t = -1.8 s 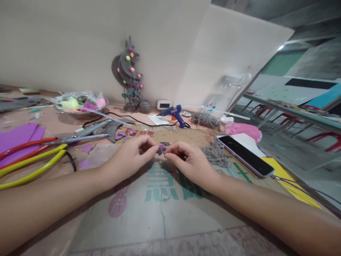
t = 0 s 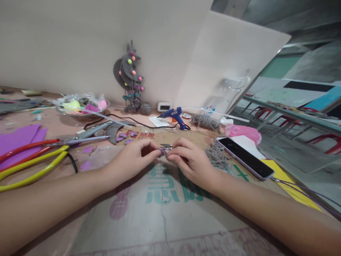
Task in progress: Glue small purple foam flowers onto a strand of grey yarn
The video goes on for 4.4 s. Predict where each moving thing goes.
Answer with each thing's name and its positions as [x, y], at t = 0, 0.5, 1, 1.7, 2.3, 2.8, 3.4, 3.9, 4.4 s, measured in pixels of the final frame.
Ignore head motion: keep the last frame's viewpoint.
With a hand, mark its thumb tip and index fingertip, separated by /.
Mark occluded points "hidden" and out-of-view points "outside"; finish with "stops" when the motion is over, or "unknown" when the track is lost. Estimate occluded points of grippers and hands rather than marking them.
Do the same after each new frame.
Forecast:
blue hot glue gun: [173, 114] [173, 114] [172, 115] [199, 140] [194, 151] [191, 153] stops
strand of grey yarn: [166, 154] [174, 157] stops
left hand: [161, 152]/[160, 156] [161, 150]/[161, 155] [161, 150]/[161, 154] [159, 148]/[158, 150] stops
right hand: [172, 154]/[168, 157] [185, 133]/[185, 120] [173, 122]/[175, 118] [189, 146]/[188, 149] [184, 158]/[189, 159] [182, 160]/[188, 160] [182, 160]/[186, 159] [182, 160]/[189, 161] [183, 159]/[189, 161]

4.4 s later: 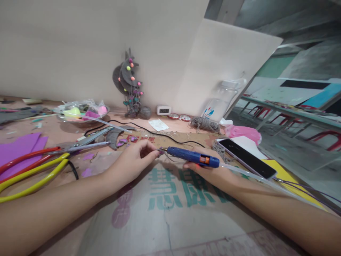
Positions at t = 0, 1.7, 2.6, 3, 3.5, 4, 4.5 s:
blue hot glue gun: [192, 157] hidden [203, 138] [178, 118] [171, 120] stops
strand of grey yarn: [174, 161] [174, 161] [174, 161] [174, 161] [174, 161] [167, 157] [168, 152]

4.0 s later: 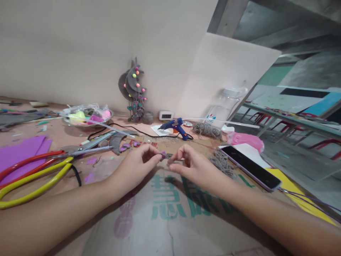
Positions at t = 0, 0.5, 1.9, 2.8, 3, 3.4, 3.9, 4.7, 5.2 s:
small purple foam flower: [163, 155] [164, 158] stops
left hand: [162, 154]/[160, 158] [162, 157]/[161, 160] [163, 158]/[161, 161] [165, 161]/[163, 164] [164, 161]/[164, 163] [165, 158]/[164, 164] [164, 157]/[163, 163] [166, 160]/[166, 161] [168, 163]/[167, 162]
right hand: [171, 163]/[178, 158] [178, 158]/[176, 159] [175, 162]/[173, 160] [174, 161]/[171, 164] [173, 161]/[170, 165] [172, 162]/[170, 165] [174, 161]/[173, 162] [171, 160]/[170, 167] [169, 162]/[167, 164]

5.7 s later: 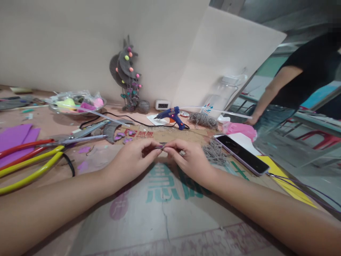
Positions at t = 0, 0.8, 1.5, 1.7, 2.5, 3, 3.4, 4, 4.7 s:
left hand: [160, 150]/[163, 151] [161, 153]/[166, 157] [162, 154]/[166, 157] [161, 153]/[167, 157] [163, 151]/[166, 158] [163, 153]/[163, 153] stops

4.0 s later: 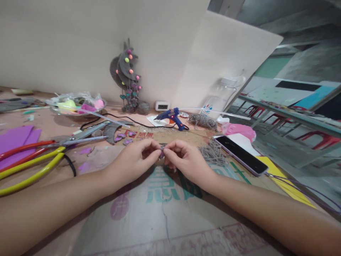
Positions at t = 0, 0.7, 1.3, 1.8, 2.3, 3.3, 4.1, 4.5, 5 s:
small purple foam flower: [162, 153] [162, 150] [164, 149] [162, 151] [163, 150] [161, 147] [161, 148] [160, 145] [158, 143]
pink thread snips: hidden hidden hidden hidden [169, 147] [169, 147] [171, 143] [178, 138] [174, 142]
left hand: [160, 152]/[161, 155] [160, 149]/[161, 153] [161, 149]/[160, 154] [160, 151]/[160, 156] [160, 148]/[159, 155] [158, 145]/[157, 152] [160, 147]/[158, 151] [158, 144]/[155, 149] [156, 142]/[154, 147]
right hand: [163, 150]/[164, 154] [167, 146]/[165, 148] [167, 145]/[168, 152] [165, 147]/[166, 151] [174, 138]/[167, 145] [177, 140]/[178, 142] [176, 139]/[173, 141] [182, 138]/[174, 131] [178, 145]/[171, 134]

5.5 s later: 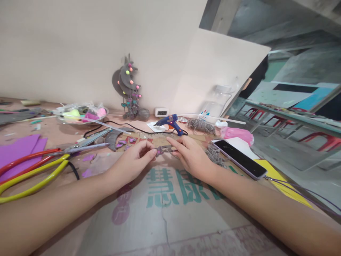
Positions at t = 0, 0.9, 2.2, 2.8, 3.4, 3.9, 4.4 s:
pink thread snips: [169, 149] [169, 151] [169, 153] [174, 141] [175, 153] hidden hidden
left hand: [157, 150]/[155, 155] [157, 151]/[155, 156] [157, 151]/[154, 158] [156, 150]/[155, 154] [158, 153]/[157, 156] [161, 153]/[159, 162] [161, 159]/[158, 166]
right hand: [174, 151]/[167, 140] [174, 153]/[167, 143] [174, 154]/[168, 146] [178, 145]/[171, 133] [177, 143]/[173, 148] [167, 158]/[164, 160] [169, 154]/[164, 157]

